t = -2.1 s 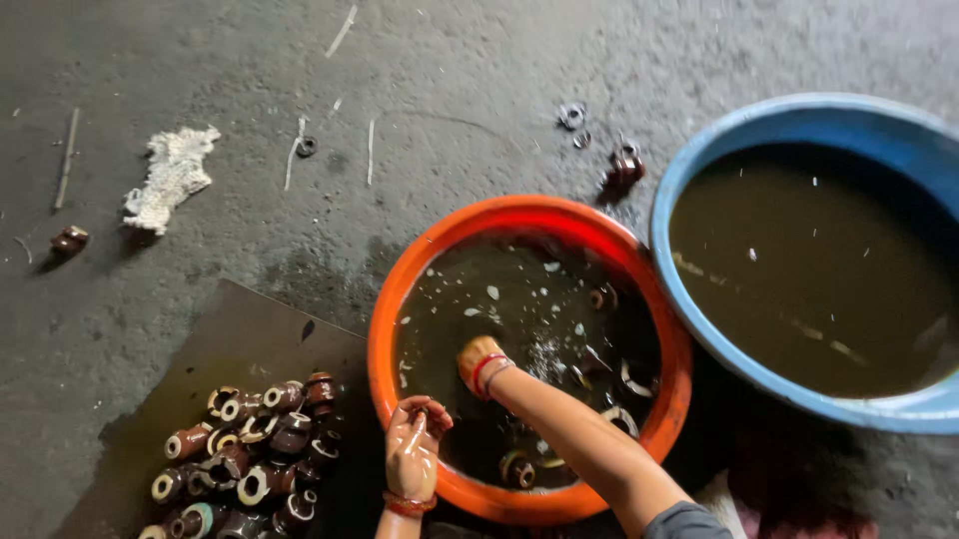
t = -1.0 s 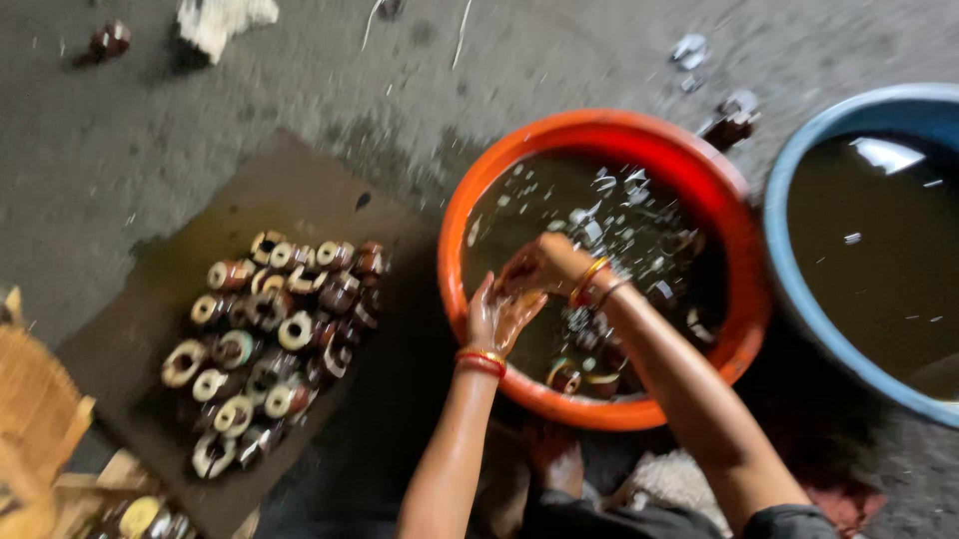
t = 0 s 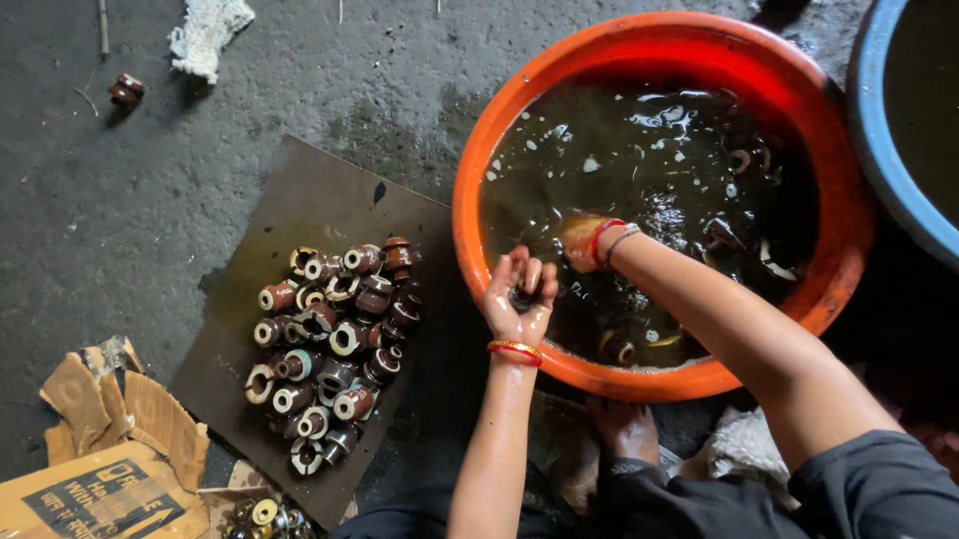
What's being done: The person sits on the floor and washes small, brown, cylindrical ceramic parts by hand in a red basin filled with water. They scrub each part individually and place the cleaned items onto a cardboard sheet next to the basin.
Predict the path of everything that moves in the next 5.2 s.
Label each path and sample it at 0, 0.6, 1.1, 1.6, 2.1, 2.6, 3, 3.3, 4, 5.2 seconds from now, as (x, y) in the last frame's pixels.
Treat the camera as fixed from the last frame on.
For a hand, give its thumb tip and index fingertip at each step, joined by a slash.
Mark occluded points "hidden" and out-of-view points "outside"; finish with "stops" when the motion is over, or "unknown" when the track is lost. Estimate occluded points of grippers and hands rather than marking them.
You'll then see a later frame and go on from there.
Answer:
handful of metal washers: (521, 296) (532, 288) (533, 282) (543, 268) (532, 277) (526, 279) (531, 278) (532, 278) (529, 277) (537, 282)
left hand: (498, 249)/(521, 256) (488, 250)/(534, 235) (514, 247)/(532, 235) (509, 252)/(536, 237) (492, 259)/(524, 252) (495, 264)/(517, 248) (502, 259)/(524, 251) (504, 260)/(523, 252) (502, 256)/(522, 254) (503, 259)/(526, 246)
right hand: (572, 263)/(578, 263) (569, 237)/(552, 216) (548, 282)/(516, 248) (561, 208)/(533, 193) (557, 220)/(558, 218) (586, 280)/(589, 273) (570, 258)/(569, 255) (571, 276)/(575, 273) (577, 266)/(574, 263) (514, 239)/(500, 268)

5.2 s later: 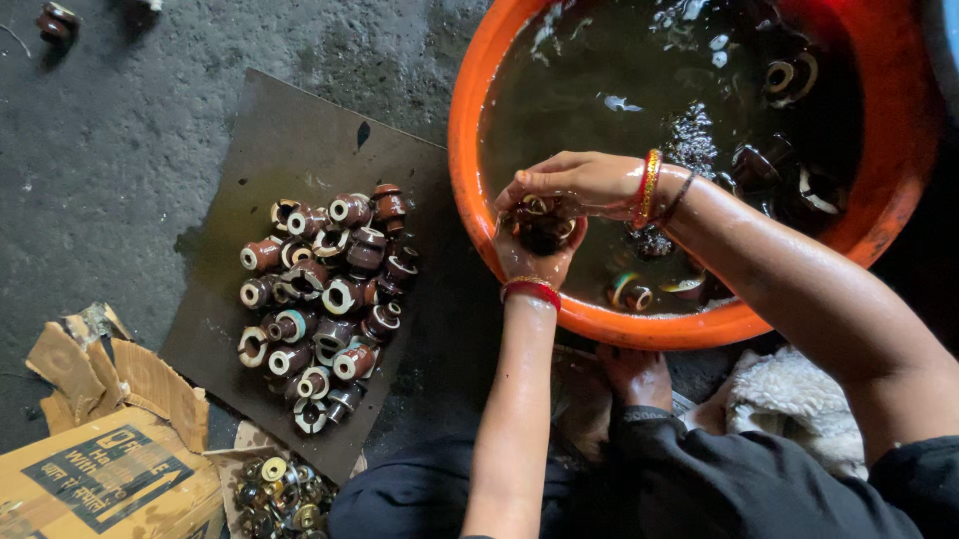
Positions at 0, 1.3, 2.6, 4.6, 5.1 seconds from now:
handful of metal washers: (542, 225) (533, 226) (527, 226) (291, 537) hidden
left hand: (505, 202)/(530, 186) (505, 211)/(527, 186) (501, 209)/(521, 188) outside/(257, 528) outside/(246, 519)
right hand: (519, 178)/(504, 211) (544, 160)/(532, 139) (552, 210)/(548, 197) unknown

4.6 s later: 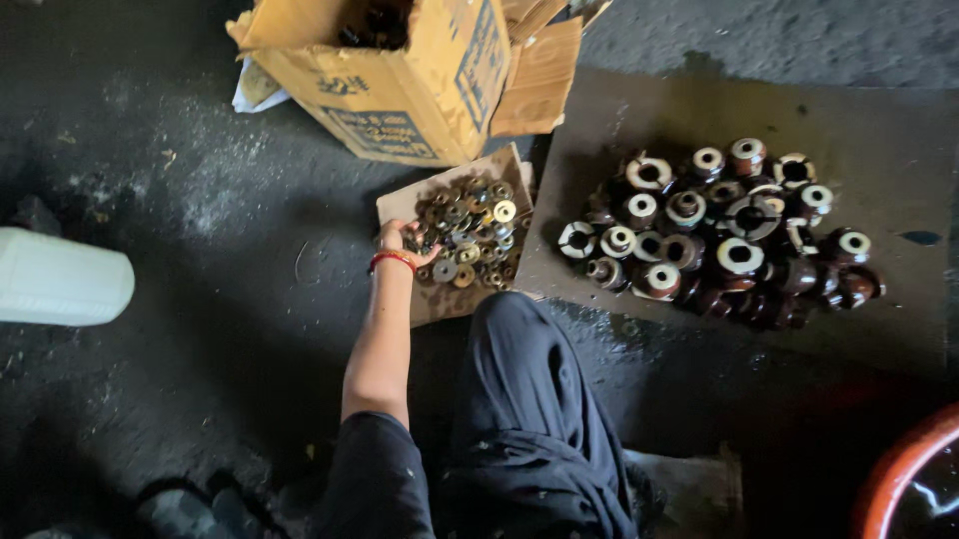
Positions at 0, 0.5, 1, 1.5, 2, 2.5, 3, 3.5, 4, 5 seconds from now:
left hand: (409, 206)/(420, 208) (411, 186)/(424, 195) (852, 326)/(862, 334) (930, 533)/outside (862, 459)/(884, 423) outside outside (910, 525)/(929, 534) (935, 495)/outside (836, 538)/(861, 534)

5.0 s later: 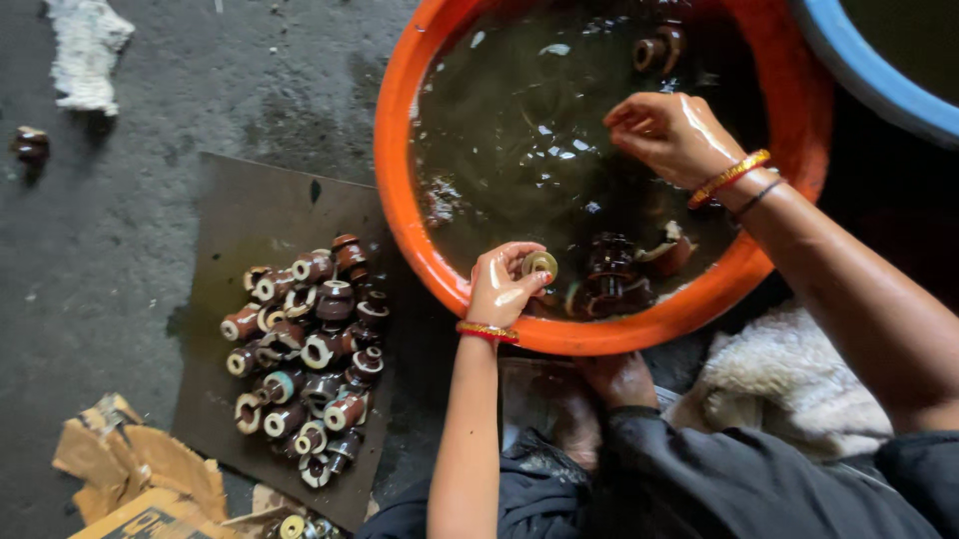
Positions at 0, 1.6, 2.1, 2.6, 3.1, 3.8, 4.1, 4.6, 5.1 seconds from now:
steel wool scrubber: (439, 199) (439, 199) (439, 199) (439, 199) (439, 199) (439, 199) (445, 137) (625, 111) (601, 131)
brown ceramic insulator with segmented white rim: hidden hidden hidden hidden (605, 144) (491, 211) (493, 219) (507, 213) (515, 204)
brass washer: (538, 268) hidden outside hidden hidden hidden hidden hidden hidden
left hand: (547, 275)/(545, 251) (310, 524)/(293, 527) outside outside (451, 252)/(454, 240) (459, 208)/(498, 186) (459, 219)/(484, 204) (481, 207)/(502, 195) (494, 205)/(513, 179)
right hand: (618, 140)/(614, 123) (580, 152)/(591, 122) unknown

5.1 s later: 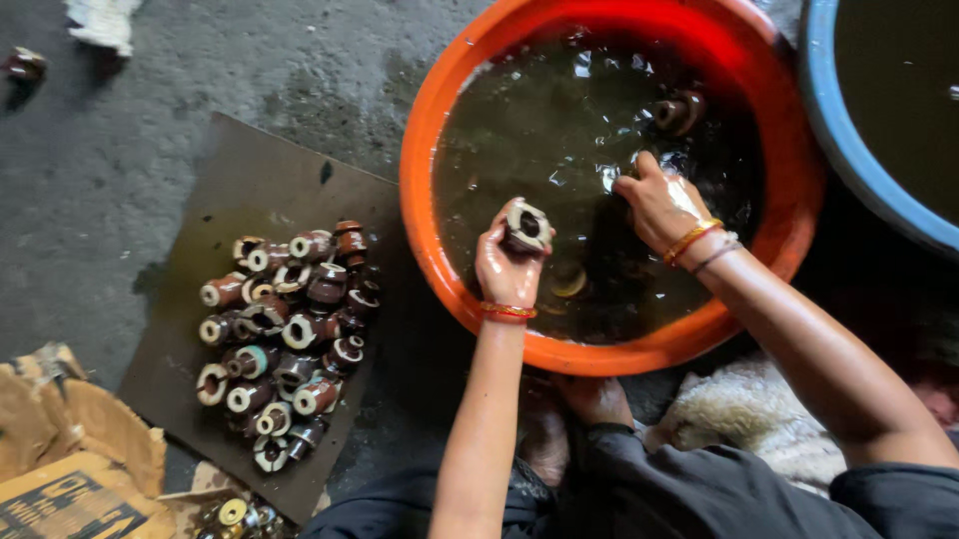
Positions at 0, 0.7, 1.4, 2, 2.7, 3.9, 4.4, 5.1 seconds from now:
steel wool scrubber: (622, 180) (555, 214) (551, 222) (552, 135) hidden hidden hidden hidden
left hand: (498, 226)/(519, 204) (496, 198)/(548, 208) (497, 205)/(537, 208) (528, 221)/(492, 192) (503, 199)/(531, 188) (493, 196)/(527, 195) (509, 200)/(527, 195) (499, 204)/(522, 193)
right hand: (633, 200)/(618, 184) (568, 258)/(540, 235) (557, 265)/(532, 242) (547, 177)/(531, 148) (531, 155)/(548, 158) (518, 221)/(520, 207) (520, 189)/(525, 180) (537, 198)/(545, 187)

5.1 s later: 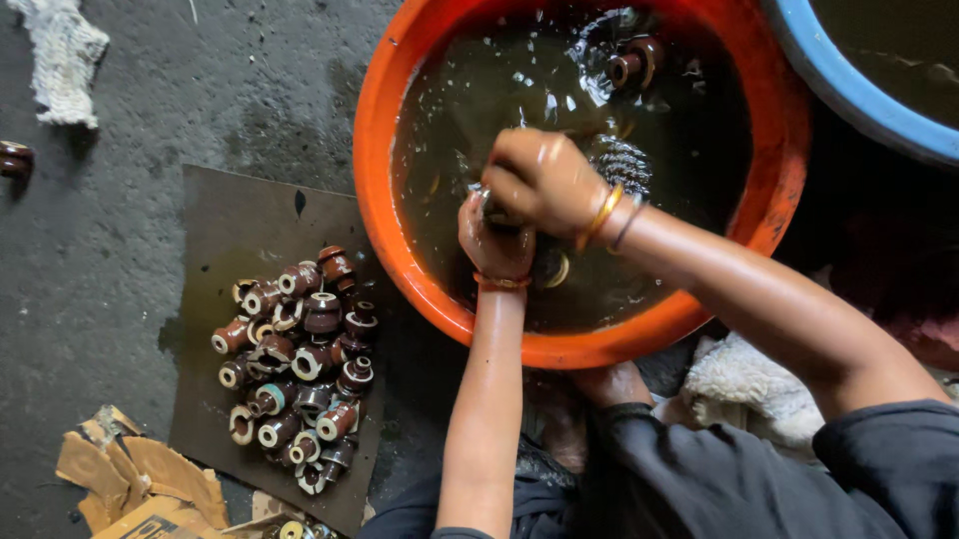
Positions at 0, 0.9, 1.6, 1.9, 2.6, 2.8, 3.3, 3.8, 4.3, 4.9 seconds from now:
steel wool scrubber: hidden (531, 76) (534, 103) (535, 115) (500, 158) (504, 148) (510, 128) (517, 108) (521, 99) (527, 89)
brown ceramic insulator with segmented white rim: (499, 211) (498, 203) (520, 196) (517, 192) (516, 202) (519, 201) (525, 197) (497, 187) (491, 205) (510, 204)
left hand: (472, 197)/(492, 180) (470, 208)/(484, 181) (482, 182)/(523, 162) (484, 180)/(506, 168) (488, 186)/(515, 162) (485, 189)/(512, 167) (491, 194)/(522, 178) (462, 183)/(496, 168) (449, 196)/(499, 166) (454, 191)/(524, 170)
right hand: (501, 187)/(508, 173) (526, 125)/(531, 84) (562, 219)/(535, 207) (520, 151)/(536, 130) (485, 157)/(505, 153) (475, 175)/(496, 172) (483, 97)/(507, 94) (518, 129)/(512, 110) (491, 183)/(501, 169) (519, 108)/(538, 85)

